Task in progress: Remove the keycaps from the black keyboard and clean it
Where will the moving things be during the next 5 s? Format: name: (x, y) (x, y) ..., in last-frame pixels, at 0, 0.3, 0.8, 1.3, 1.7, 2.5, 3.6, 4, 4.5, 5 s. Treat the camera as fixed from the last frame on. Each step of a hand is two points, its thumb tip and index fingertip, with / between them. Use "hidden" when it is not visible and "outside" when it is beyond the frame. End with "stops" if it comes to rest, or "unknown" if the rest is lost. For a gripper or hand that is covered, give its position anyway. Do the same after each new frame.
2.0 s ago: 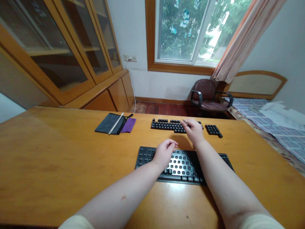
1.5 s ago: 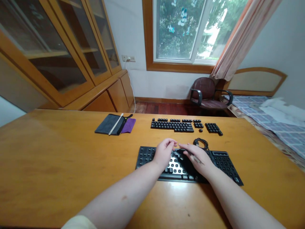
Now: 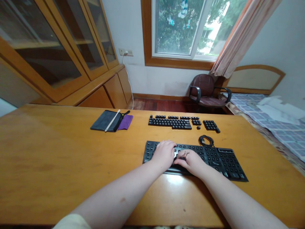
keycap puller: (182, 156) (180, 165) (199, 145) (194, 146) (192, 149) (192, 155) (194, 141) hidden hidden hidden
black keycap: hidden hidden (185, 147) (180, 147) (175, 144) (177, 145) (183, 138) (171, 124) stops
left hand: (173, 150)/(177, 147) (173, 151)/(177, 146) (179, 153)/(181, 144) (179, 152)/(181, 145) (176, 147)/(178, 143) (175, 145)/(176, 140) (173, 142)/(176, 139) (169, 138)/(173, 139) stops
right hand: (173, 162)/(176, 164) (174, 172)/(177, 171) (193, 141)/(187, 144) (186, 144)/(183, 147) (182, 150)/(177, 146) (180, 152)/(176, 151) (185, 139)/(187, 137) (172, 127)/(173, 125) stops

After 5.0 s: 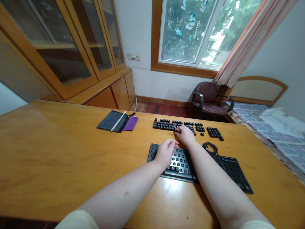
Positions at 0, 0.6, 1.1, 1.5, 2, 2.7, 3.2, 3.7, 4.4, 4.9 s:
keycap puller: hidden (201, 128) (198, 129) (198, 128) (198, 128) (179, 138) (178, 138) stops
right hand: (175, 133)/(176, 132) (201, 130)/(200, 129) (198, 131)/(197, 131) (198, 131)/(197, 130) (197, 131)/(196, 131) (177, 140)/(175, 135) (176, 141)/(175, 134) (176, 139)/(174, 133) (176, 139)/(175, 133) (175, 138)/(174, 130)

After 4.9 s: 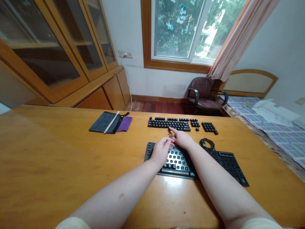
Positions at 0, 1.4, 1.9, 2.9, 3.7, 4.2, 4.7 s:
keycap puller: (173, 133) (179, 154) (178, 168) (192, 144) (188, 148) (190, 146) (183, 146)
black keycap: (174, 166) (174, 166) (175, 159) (177, 146) (174, 144) (172, 141) (174, 143)
left hand: (170, 140)/(174, 142) (166, 138)/(170, 140) (167, 138)/(170, 141) (178, 149)/(178, 144) (178, 147)/(177, 140) (172, 140)/(173, 137) (174, 144)/(174, 135)
right hand: (170, 136)/(170, 127) (172, 153)/(174, 161) (170, 171)/(178, 172) (187, 140)/(182, 145) (180, 144)/(176, 146) (184, 142)/(178, 144) (175, 145)/(173, 141)

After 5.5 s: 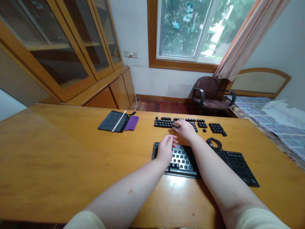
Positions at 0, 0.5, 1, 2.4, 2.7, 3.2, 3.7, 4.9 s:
keycap puller: (176, 126) (175, 127) (175, 127) (183, 153) (181, 167) (186, 164) (199, 142) (198, 142)
black keycap: (177, 165) (177, 165) (177, 165) (177, 165) (179, 160) (182, 151) (184, 143) (182, 147)
left hand: (172, 137)/(176, 138) (172, 137)/(176, 139) (173, 137)/(177, 139) (169, 136)/(172, 137) (169, 136)/(172, 137) (170, 137)/(173, 139) (186, 148)/(186, 142) (186, 152)/(185, 140)
right hand: (174, 126)/(173, 124) (173, 130)/(173, 128) (173, 130)/(174, 128) (175, 152)/(177, 160) (172, 172)/(179, 170) (176, 162)/(180, 168) (191, 137)/(187, 142) (189, 138)/(186, 143)

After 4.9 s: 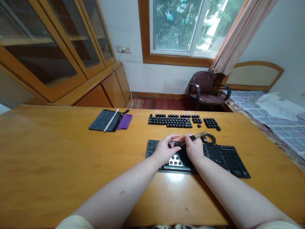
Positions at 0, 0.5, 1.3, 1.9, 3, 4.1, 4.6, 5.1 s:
keycap puller: (192, 138) (191, 139) (183, 139) (183, 139) (167, 123) stops
black keycap: (176, 144) (176, 145) (171, 137) (174, 138) (165, 125) stops
left hand: (180, 149)/(179, 137) (182, 150)/(181, 143) (172, 140)/(170, 135) (174, 142)/(172, 137) (170, 137)/(170, 135) (166, 136)/(169, 135) stops
right hand: (183, 134)/(180, 140) (182, 134)/(180, 141) (175, 139)/(173, 137) (173, 141)/(173, 137) (164, 128)/(165, 126) (165, 127)/(165, 125) (165, 126)/(166, 124) (165, 124)/(166, 124)

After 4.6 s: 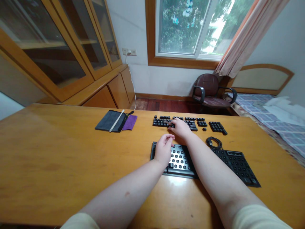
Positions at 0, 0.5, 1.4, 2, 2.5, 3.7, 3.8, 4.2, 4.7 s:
keycap puller: (172, 125) (172, 125) (205, 123) (208, 122) (174, 149) (179, 159) (178, 162) (187, 148) (191, 139)
black keycap: (171, 165) (171, 165) (171, 165) (171, 165) (171, 165) hidden hidden (175, 155) (177, 142)
left hand: (172, 138)/(174, 137) (171, 138)/(173, 137) (171, 138)/(173, 137) (171, 138)/(173, 137) (168, 137)/(171, 137) (168, 137)/(171, 137) (168, 137)/(171, 137) (169, 137)/(172, 137) (182, 145)/(182, 139)
right hand: (169, 128)/(170, 126) (169, 126)/(170, 126) (202, 124)/(200, 129) (204, 122)/(200, 127) (168, 156)/(172, 158) (170, 163)/(172, 165) (170, 166)/(172, 166) (186, 145)/(179, 151) (193, 134)/(186, 139)

